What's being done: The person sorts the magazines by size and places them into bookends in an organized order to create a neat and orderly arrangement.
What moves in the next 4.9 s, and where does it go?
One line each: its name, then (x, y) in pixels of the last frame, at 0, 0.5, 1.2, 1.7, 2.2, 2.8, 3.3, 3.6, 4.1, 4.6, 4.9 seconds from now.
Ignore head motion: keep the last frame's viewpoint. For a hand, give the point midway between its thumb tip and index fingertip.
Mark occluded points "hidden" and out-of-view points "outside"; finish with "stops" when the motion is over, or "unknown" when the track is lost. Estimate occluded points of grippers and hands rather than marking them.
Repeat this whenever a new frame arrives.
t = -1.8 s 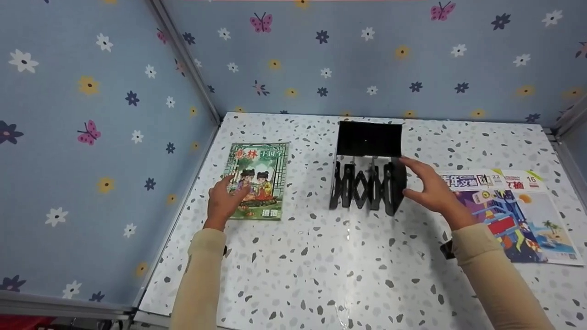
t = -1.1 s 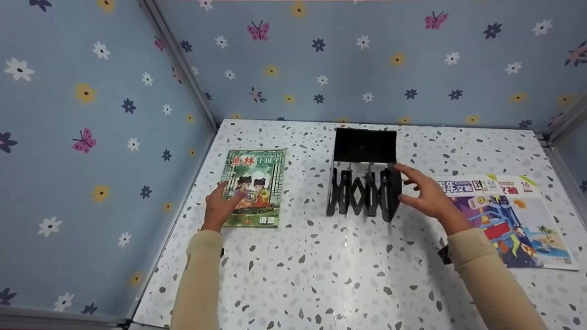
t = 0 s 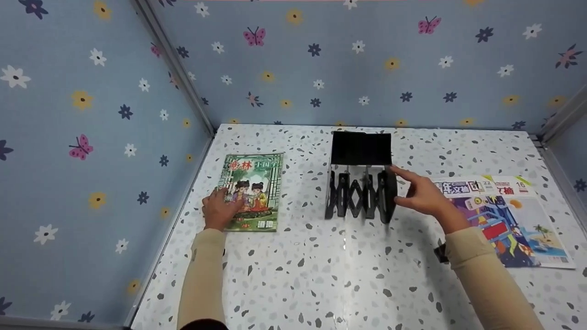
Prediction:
left hand: (229, 190) (226, 190) (226, 191) (225, 190) (223, 189) (222, 187) (220, 184) (219, 183) (217, 182) stops

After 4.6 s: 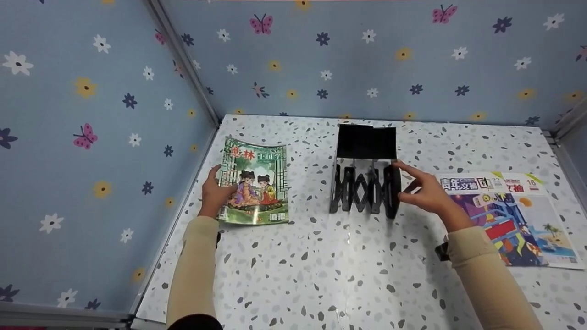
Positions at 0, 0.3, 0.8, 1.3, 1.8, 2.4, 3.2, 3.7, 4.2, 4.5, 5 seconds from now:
green illustrated magazine: (256, 183) (255, 183) (254, 182) (253, 180) (255, 175) (264, 165) (271, 152) (285, 132) (316, 117) (325, 116) (338, 118)
left hand: (221, 170) (221, 170) (219, 169) (218, 168) (221, 167) (233, 165) (245, 168) (261, 164) (293, 149) (307, 147) (322, 151)

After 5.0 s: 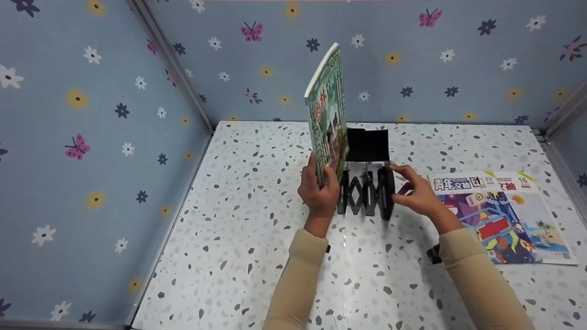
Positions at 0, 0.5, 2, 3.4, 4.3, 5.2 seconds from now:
green illustrated magazine: (328, 122) (335, 127) (353, 134) (355, 141) (356, 145) (356, 149)
left hand: (314, 155) (322, 159) (342, 168) (343, 174) (344, 181) (345, 186)

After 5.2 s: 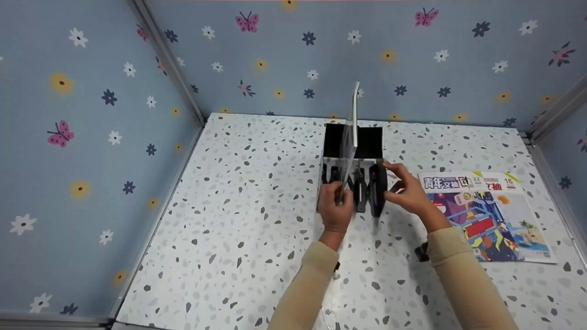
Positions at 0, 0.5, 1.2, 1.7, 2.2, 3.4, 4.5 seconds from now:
left hand: (337, 182) (341, 186) (339, 188) (341, 185) (325, 176) (316, 167) (316, 168)
right hand: (377, 175) (377, 176) (376, 175) (377, 175) (376, 176) (381, 171) (404, 174)

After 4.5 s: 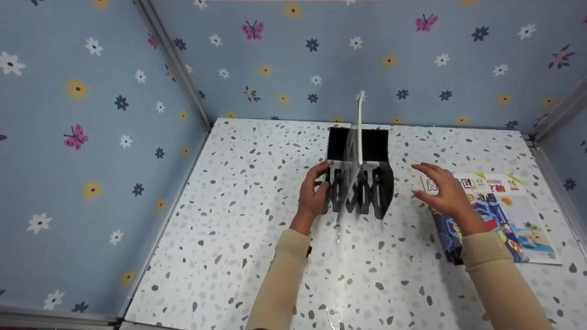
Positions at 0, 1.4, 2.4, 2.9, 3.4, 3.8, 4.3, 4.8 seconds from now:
right hand: (407, 175) (426, 195) (426, 205) (424, 205) (425, 206) (424, 207) stops

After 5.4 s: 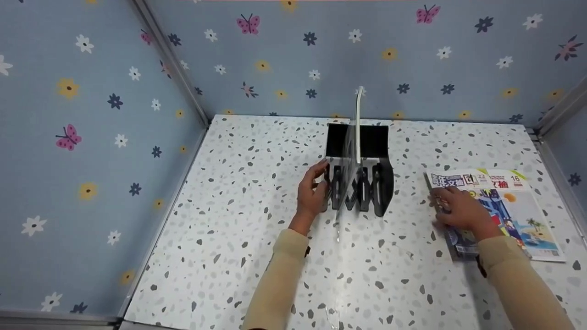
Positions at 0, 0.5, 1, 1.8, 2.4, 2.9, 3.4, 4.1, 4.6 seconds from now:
right hand: (426, 199) (430, 197) (432, 198) (433, 187) (439, 186) (437, 192) (440, 192) (446, 189) (453, 180)

